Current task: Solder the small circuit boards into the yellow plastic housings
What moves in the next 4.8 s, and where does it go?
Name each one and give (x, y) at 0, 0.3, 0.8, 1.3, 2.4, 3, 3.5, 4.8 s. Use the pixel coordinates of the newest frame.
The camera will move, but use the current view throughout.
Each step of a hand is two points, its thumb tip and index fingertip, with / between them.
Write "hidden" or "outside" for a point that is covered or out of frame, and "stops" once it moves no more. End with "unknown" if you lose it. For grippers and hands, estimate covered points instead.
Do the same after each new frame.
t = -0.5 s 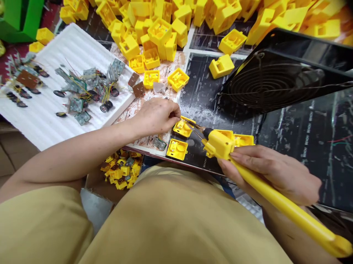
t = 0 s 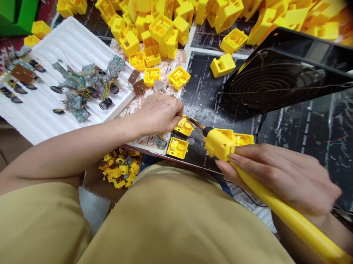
yellow soldering gun: (220, 144) (221, 145) (215, 142) outside (224, 117) (236, 118) (237, 114) (188, 104)
yellow plastic housing: (179, 78) (179, 78) (179, 78) (179, 78) (181, 79) (203, 134) stops
yellow plastic housing: (152, 76) (152, 76) (152, 76) (152, 76) (152, 76) (152, 76) (152, 76) (176, 131)
yellow plastic housing: (226, 134) (226, 134) (226, 134) (226, 134) (203, 138) (209, 136) (208, 135) hidden
left hand: (175, 115)/(175, 117) (174, 116)/(175, 118) (175, 115)/(175, 117) (177, 116)/(176, 116) (179, 90)/(190, 69) (166, 87)/(165, 79) unknown
right hand: (219, 163)/(226, 162) (225, 158)/(228, 163) (218, 159)/(228, 163) (254, 165)/(268, 141) (199, 149)/(200, 136) (206, 149)/(212, 134) (206, 146)/(210, 132) (172, 141)/(173, 124)

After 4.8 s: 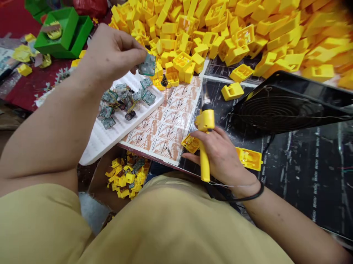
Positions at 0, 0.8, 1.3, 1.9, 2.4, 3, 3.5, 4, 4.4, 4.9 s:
yellow soldering gun: (205, 121) (252, 145) (297, 168) (241, 174) (240, 175) (229, 175) (240, 175) (249, 145) (211, 132) (243, 183)
yellow plastic housing: (190, 144) (195, 153) (196, 153) (196, 153) (197, 153) (197, 153) (198, 154) (198, 154) (193, 151) (193, 150)
small green circuit board: (147, 65) (185, 110) stops
left hand: (147, 56)/(150, 59) (171, 140)/(168, 139) (185, 145)/(185, 147) (187, 146)/(184, 148) (187, 146)/(184, 148) (187, 145)/(184, 148) (189, 145)/(186, 145) (174, 143)/(174, 143) (182, 147)/(183, 150) (180, 148)/(179, 152)

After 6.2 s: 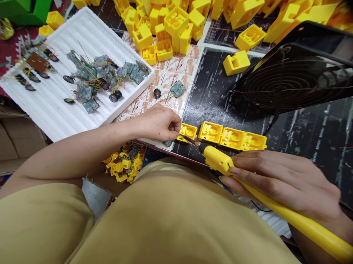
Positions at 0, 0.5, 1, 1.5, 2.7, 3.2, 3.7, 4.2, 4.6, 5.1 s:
yellow soldering gun: hidden (279, 134) (240, 111) (238, 71) (247, 101) (239, 111) (278, 104) (250, 99) (243, 103) (242, 135)
yellow plastic housing: (187, 133) (187, 133) (188, 132) (188, 132) (188, 132) (188, 132) (188, 132) (188, 132) (179, 127) hidden
yellow plastic housing: (232, 138) (232, 138) hidden hidden hidden hidden hidden (227, 136) (225, 135) (231, 137)
small green circuit board: (178, 89) (178, 89) (178, 89) (201, 109) (207, 127) (206, 137) (217, 133) hidden hidden hidden
left hand: (173, 132)/(174, 136) (173, 133)/(173, 136) (170, 101)/(166, 100) (187, 106)/(191, 103) (218, 118)/(209, 111) (192, 119)/(205, 106) (214, 130)/(215, 127) (187, 111)/(189, 110) (183, 119)/(184, 121) (189, 127)/(188, 129)

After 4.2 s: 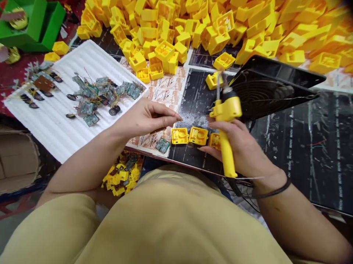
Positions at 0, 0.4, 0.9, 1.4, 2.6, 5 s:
yellow soldering gun: (227, 110) (222, 113) (225, 139) (227, 164) hidden (222, 129)
left hand: (178, 121)/(180, 120) (177, 128)/(177, 129) (183, 135)/(181, 136) (182, 135)/(180, 135) (188, 130)/(185, 133) unknown

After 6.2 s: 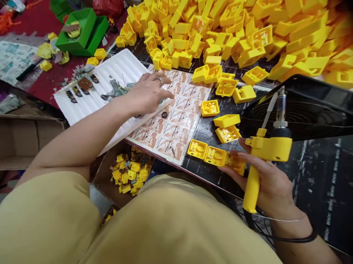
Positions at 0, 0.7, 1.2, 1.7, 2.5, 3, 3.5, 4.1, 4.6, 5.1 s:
yellow soldering gun: (271, 147) (226, 134) (262, 143) (261, 155) (259, 174) (258, 170) (246, 175) (236, 176) (239, 178) (245, 178)
yellow plastic housing: (216, 156) (218, 155) (220, 154) (226, 155) stops
yellow plastic housing: (236, 162) hidden hidden (246, 164) stops
yellow plastic housing: (197, 149) (197, 149) (197, 149) (207, 145) (205, 145) (202, 145) (204, 145) stops
left hand: (163, 101)/(169, 100) (198, 100)/(193, 105) (189, 138)/(190, 139) (193, 137)/(194, 138) (194, 137)/(194, 138) (194, 135)/(194, 136) (190, 140)/(191, 143) stops
right hand: (222, 166)/(235, 152) (203, 158)/(207, 145) (221, 160)/(231, 154) unknown

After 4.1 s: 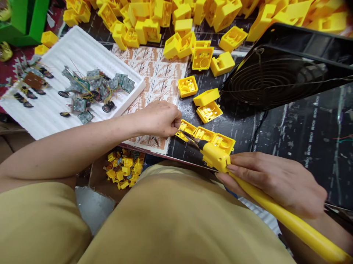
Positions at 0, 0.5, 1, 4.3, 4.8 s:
yellow soldering gun: (216, 157) (219, 159) (224, 158) hidden (294, 160)
yellow plastic housing: (204, 136) (204, 136) (204, 136) (193, 138) (192, 137)
left hand: (173, 128)/(173, 131) (172, 130)/(174, 132) (173, 128)/(174, 130) (187, 137)/(187, 138) (179, 129)/(174, 134)

